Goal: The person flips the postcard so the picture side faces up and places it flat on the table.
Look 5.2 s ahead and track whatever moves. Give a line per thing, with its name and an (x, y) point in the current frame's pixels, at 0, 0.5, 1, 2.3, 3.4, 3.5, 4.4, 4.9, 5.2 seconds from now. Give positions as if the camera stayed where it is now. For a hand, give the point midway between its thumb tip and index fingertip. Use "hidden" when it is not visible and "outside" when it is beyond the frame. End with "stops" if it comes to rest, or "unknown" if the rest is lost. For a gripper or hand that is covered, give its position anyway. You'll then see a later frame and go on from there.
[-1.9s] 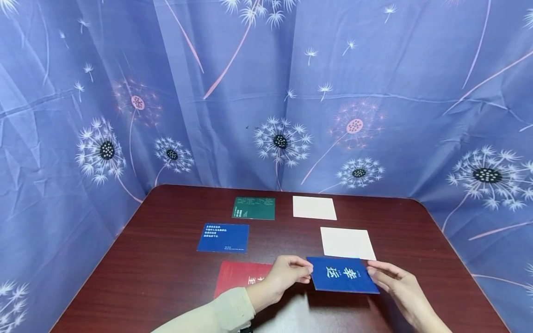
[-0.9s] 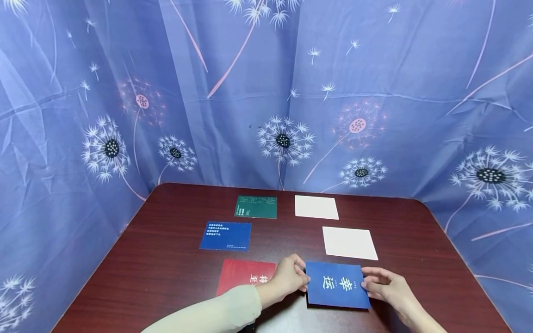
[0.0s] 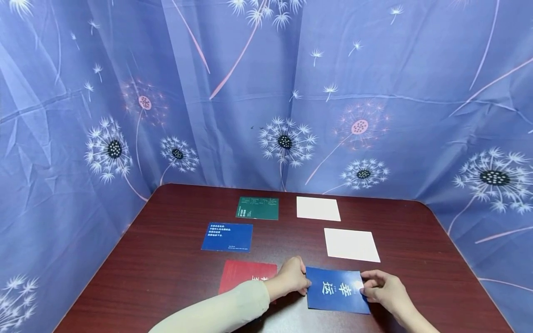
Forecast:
blue postcard with two lines of bold white text: (351, 245) (351, 245) (351, 245) (351, 244) (354, 243) (355, 243) (353, 236) (352, 230) (352, 231)
left hand: (310, 280) (308, 278) (316, 270) (334, 238) (330, 236) (330, 237) (332, 233) (329, 228) (328, 225)
right hand: (365, 285) (365, 287) (374, 271) (377, 241) (383, 242) (383, 241) (379, 235) (382, 231) (384, 230)

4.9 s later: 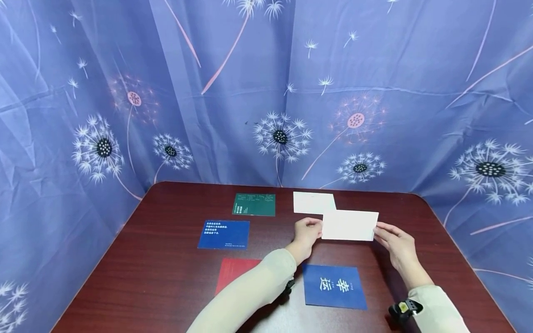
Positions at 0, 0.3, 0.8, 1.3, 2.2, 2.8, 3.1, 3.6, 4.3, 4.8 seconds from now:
blue postcard with two lines of bold white text: (349, 226) (349, 226) (350, 224) (351, 229) (345, 237) (344, 240) stops
left hand: (326, 224) (325, 220) (325, 219) (327, 223) (324, 233) (323, 234) (322, 236) (324, 234) (312, 204) (298, 199)
right hand: (378, 225) (381, 224) (381, 225) (380, 223) (370, 233) (369, 236) (369, 238) (370, 237) (355, 208) (343, 198)

